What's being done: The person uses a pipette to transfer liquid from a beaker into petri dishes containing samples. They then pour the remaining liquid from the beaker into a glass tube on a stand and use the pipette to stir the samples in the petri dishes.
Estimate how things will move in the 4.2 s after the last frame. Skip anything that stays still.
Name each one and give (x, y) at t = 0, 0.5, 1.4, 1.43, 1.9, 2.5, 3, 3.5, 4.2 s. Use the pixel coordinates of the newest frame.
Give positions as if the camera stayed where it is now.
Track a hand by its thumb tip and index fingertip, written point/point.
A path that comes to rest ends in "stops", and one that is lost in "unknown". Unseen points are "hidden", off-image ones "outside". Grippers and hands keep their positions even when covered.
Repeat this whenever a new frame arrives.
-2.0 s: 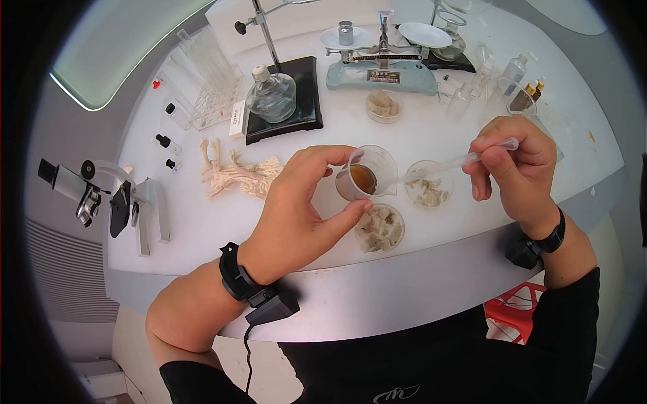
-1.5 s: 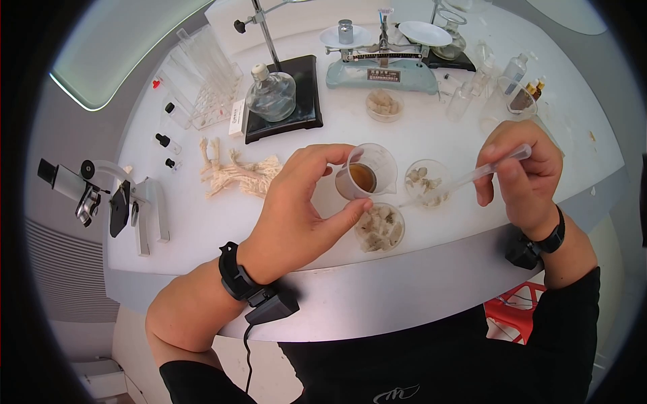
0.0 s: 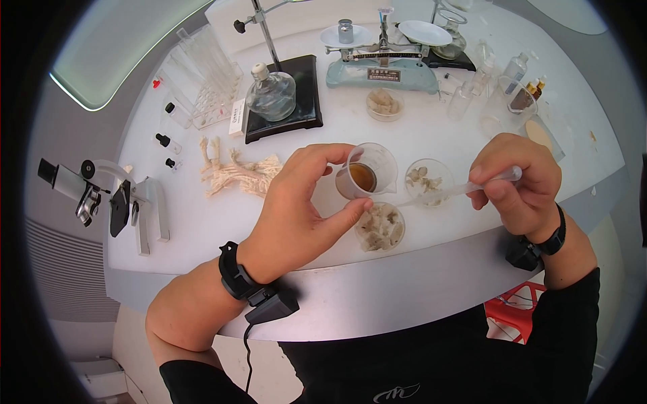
clear plastic pipette: (455, 190) (442, 200) (451, 191) (449, 194) (443, 199) (442, 199) (448, 199) (447, 197) (450, 189)
right hand: (485, 181)/(476, 173) (470, 194)/(459, 185) (477, 184)/(469, 176) (475, 187)/(467, 178) (471, 193)/(461, 186) (463, 199)/(460, 190) (462, 198)/(458, 190) (461, 201)/(459, 188) (471, 196)/(468, 173)

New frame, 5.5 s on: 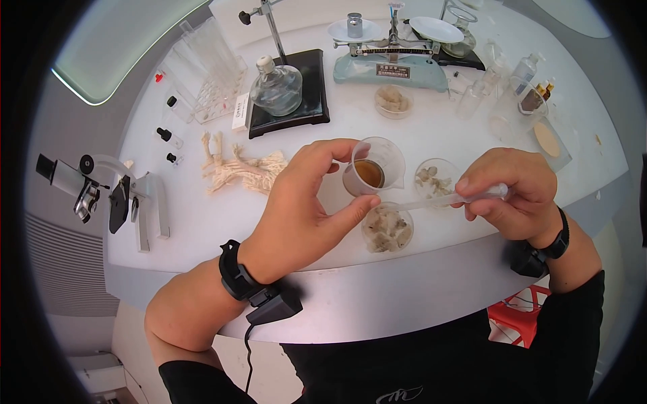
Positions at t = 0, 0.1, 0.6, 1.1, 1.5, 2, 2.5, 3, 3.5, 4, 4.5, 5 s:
clear plastic pipette: (443, 200) (442, 203) (437, 212) (440, 205) (439, 203) (440, 201) (440, 201) (461, 163) (481, 168) (448, 204) (441, 213) (441, 217)
right hand: (464, 208)/(460, 189) (462, 209)/(458, 195) (458, 220)/(454, 208) (455, 216)/(453, 197) (457, 216)/(455, 194) (457, 213)/(455, 188) (458, 212)/(454, 183) (506, 160)/(490, 144) (544, 160)/(514, 134) (469, 215)/(460, 191) (464, 207)/(455, 203) (456, 221)/(452, 209)

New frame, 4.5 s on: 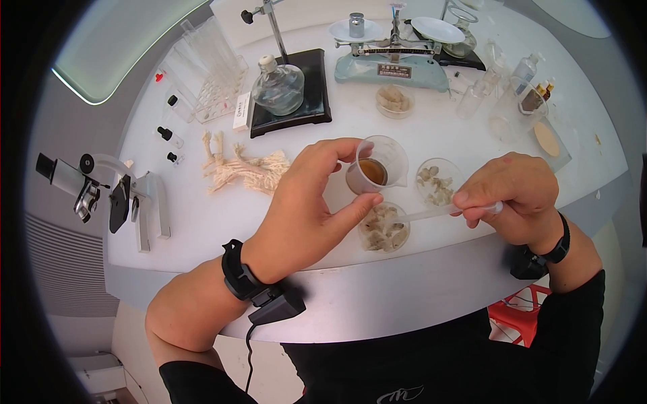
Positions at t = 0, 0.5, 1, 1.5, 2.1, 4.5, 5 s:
right hand: (466, 206)/(457, 202) (457, 220)/(454, 208) (457, 221)/(455, 207) (456, 223)/(457, 203) (457, 226)/(458, 201) (462, 235)/(464, 193) (465, 235)/(465, 191)

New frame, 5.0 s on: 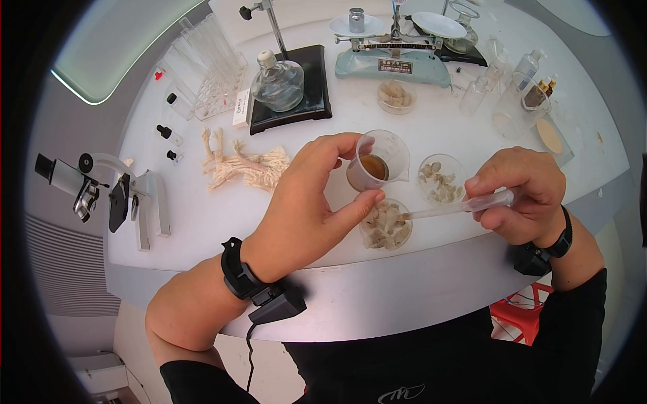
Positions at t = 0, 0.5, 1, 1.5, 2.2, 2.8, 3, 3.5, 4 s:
clear plastic pipette: (453, 208) (454, 207) (458, 202) (465, 150) (478, 172) (457, 219) (457, 204) (457, 221) (459, 201)
right hand: (469, 232)/(469, 188) (469, 232)/(469, 187) (471, 215)/(473, 178) (516, 137)/(501, 122) (534, 162)/(511, 136) (473, 227)/(478, 202) (474, 211)/(480, 185) (473, 232)/(481, 210) (472, 211)/(480, 188)

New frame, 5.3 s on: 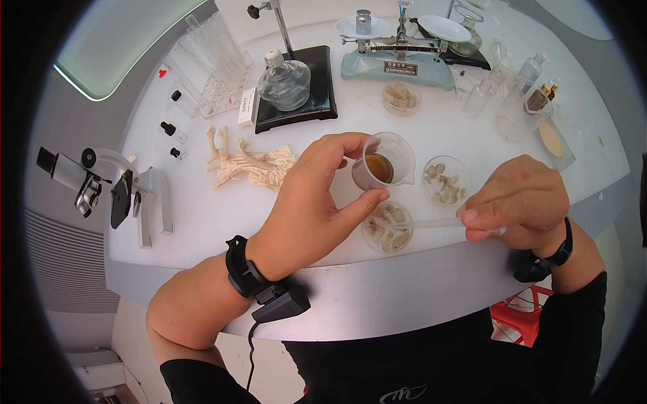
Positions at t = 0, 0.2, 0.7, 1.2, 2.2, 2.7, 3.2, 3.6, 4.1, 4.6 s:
clear plastic pipette: (448, 223) (447, 226) (444, 228) (443, 227) (446, 226) (447, 226) (448, 228) (463, 218) (471, 159) (485, 197)
right hand: (458, 239)/(462, 221) (458, 245)/(461, 225) (457, 248)/(459, 228) (456, 248)/(460, 226) (456, 250)/(464, 220) (457, 253)/(461, 216) (459, 257)/(461, 217) (477, 245)/(481, 200) (517, 155)/(505, 134) (538, 205)/(521, 166)

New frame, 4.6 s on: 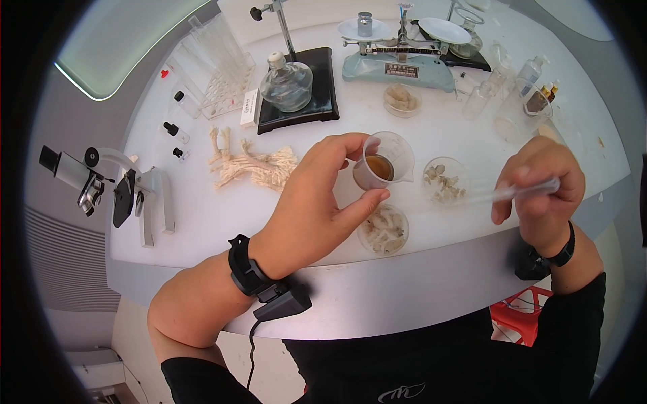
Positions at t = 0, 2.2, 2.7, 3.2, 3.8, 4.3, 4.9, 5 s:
clear plastic pipette: (483, 198) (439, 226) (441, 224) (442, 224) (443, 227) (446, 224) (469, 153) (471, 158)
right hand: (535, 206)/(519, 167) (450, 245)/(455, 219) (451, 245)/(455, 214) (452, 248)/(452, 211) (454, 252)/(453, 211) (458, 251)/(460, 208) (515, 153)/(503, 131) (512, 152)/(503, 131)

